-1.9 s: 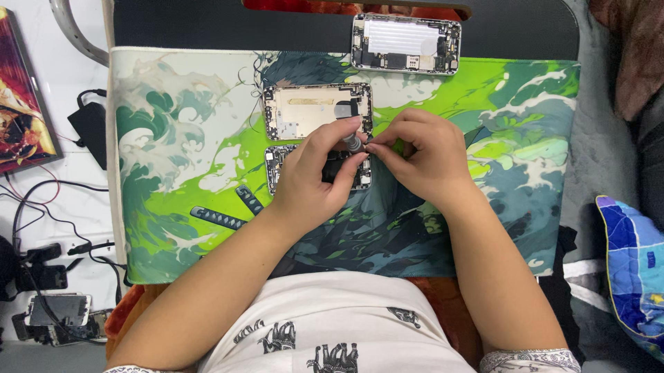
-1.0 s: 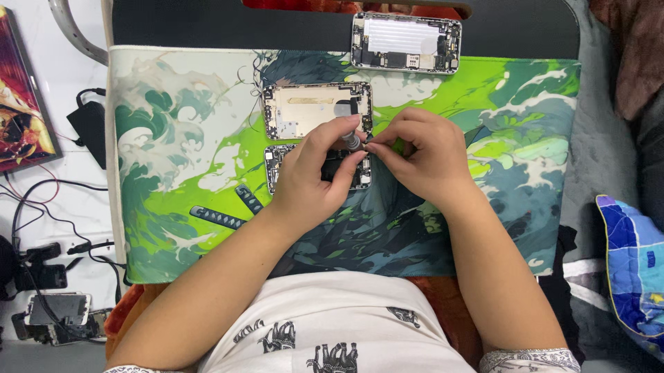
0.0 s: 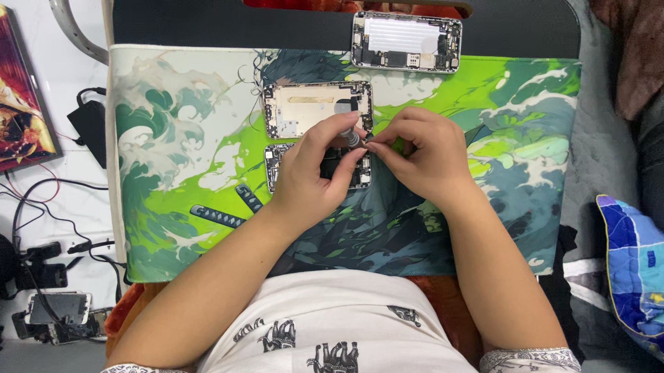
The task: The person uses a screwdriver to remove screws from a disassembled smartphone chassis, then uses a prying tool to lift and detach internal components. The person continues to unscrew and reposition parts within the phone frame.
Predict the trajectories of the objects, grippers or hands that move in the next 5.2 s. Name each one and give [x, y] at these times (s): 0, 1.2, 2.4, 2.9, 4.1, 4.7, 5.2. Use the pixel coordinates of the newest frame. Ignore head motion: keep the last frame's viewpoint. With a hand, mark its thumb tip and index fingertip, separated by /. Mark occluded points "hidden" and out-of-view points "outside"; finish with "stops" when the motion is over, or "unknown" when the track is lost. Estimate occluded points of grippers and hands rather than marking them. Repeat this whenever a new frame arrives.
small silver precision screwdriver: [352, 137] [349, 136] [349, 135] [337, 131] [332, 134] [347, 152] [356, 156]
left hand: [361, 153]/[352, 115] [359, 153]/[348, 112] [358, 150]/[348, 112] [352, 148]/[331, 107] [349, 151]/[322, 114] [360, 165]/[346, 132] [365, 165]/[362, 133]
right hand: [373, 148]/[382, 142] [373, 148]/[382, 143] [373, 149]/[383, 143] [375, 148]/[379, 141] [370, 157]/[372, 151] [380, 144]/[387, 138] [375, 154]/[384, 144]

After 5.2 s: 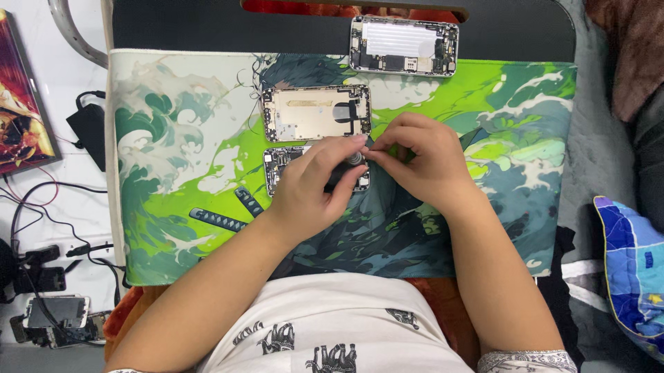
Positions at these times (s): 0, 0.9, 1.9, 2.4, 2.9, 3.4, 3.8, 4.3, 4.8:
small silver precision screwdriver: [354, 159] [366, 166] [357, 162] [338, 152] [339, 140] [337, 143] [325, 154] [350, 161] [370, 190]
left hand: [362, 167]/[359, 136] [359, 187]/[383, 167] [360, 173]/[362, 145] [351, 166]/[333, 132] [353, 157]/[330, 116] [353, 159]/[330, 120] [340, 170]/[316, 133] [357, 178]/[355, 140] [352, 211]/[396, 202]
right hand: [373, 156]/[382, 147] [378, 153]/[378, 144] [370, 158]/[378, 151] [371, 157]/[374, 150] [368, 164]/[370, 154] [368, 163]/[370, 154] [374, 152]/[374, 147] [369, 161]/[374, 155] [370, 162]/[378, 154]

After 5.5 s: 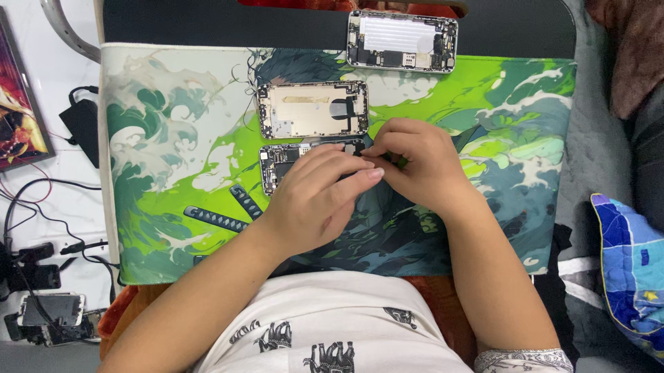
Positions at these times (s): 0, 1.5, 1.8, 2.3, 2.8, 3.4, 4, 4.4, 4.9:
small silver precision screwdriver: hidden [335, 152] [345, 172] [351, 174] [367, 198] [359, 190] [363, 190] [358, 181] [360, 187]
left hand: [353, 193]/[377, 173] [346, 165]/[327, 132] [351, 187]/[347, 157] [355, 186]/[356, 158] [348, 219]/[383, 207] [343, 212]/[377, 197] [359, 204]/[385, 193] [363, 195]/[381, 179] [345, 207]/[377, 192]

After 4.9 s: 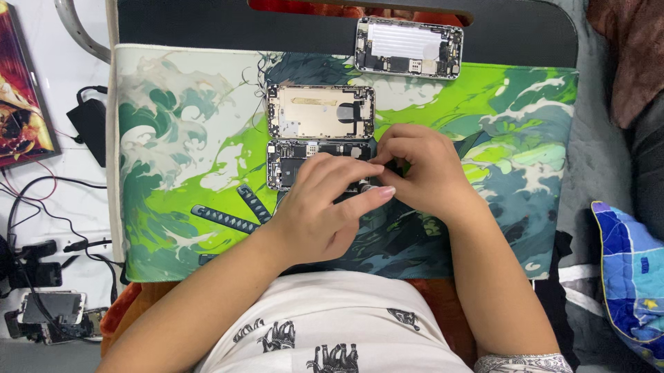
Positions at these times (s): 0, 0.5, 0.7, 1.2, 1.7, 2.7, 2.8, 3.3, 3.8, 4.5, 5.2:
small silver precision screwdriver: [366, 188] [355, 176] [351, 171] [340, 160] [341, 154] hidden hidden hidden hidden [356, 164] [347, 159]
left hand: [351, 208]/[384, 193] [357, 197]/[380, 181] [363, 191]/[366, 171] [352, 176]/[334, 138] [351, 170]/[337, 130] [344, 193]/[378, 164] [351, 191]/[375, 166] [359, 183]/[387, 164] [359, 178]/[383, 160] [361, 171]/[362, 147] [355, 169]/[348, 139]

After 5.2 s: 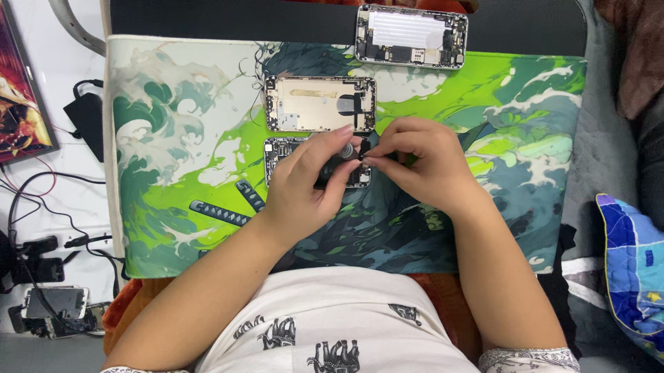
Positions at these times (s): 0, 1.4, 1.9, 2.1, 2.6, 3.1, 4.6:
small silver precision screwdriver: [345, 151] [355, 176] [355, 178] [355, 179] [363, 187] [358, 187] hidden
left hand: [354, 162]/[347, 130] [359, 186]/[363, 158] [361, 187]/[360, 162] [360, 187]/[362, 164] [343, 208]/[381, 194] [341, 219]/[377, 193] [358, 194]/[374, 176]

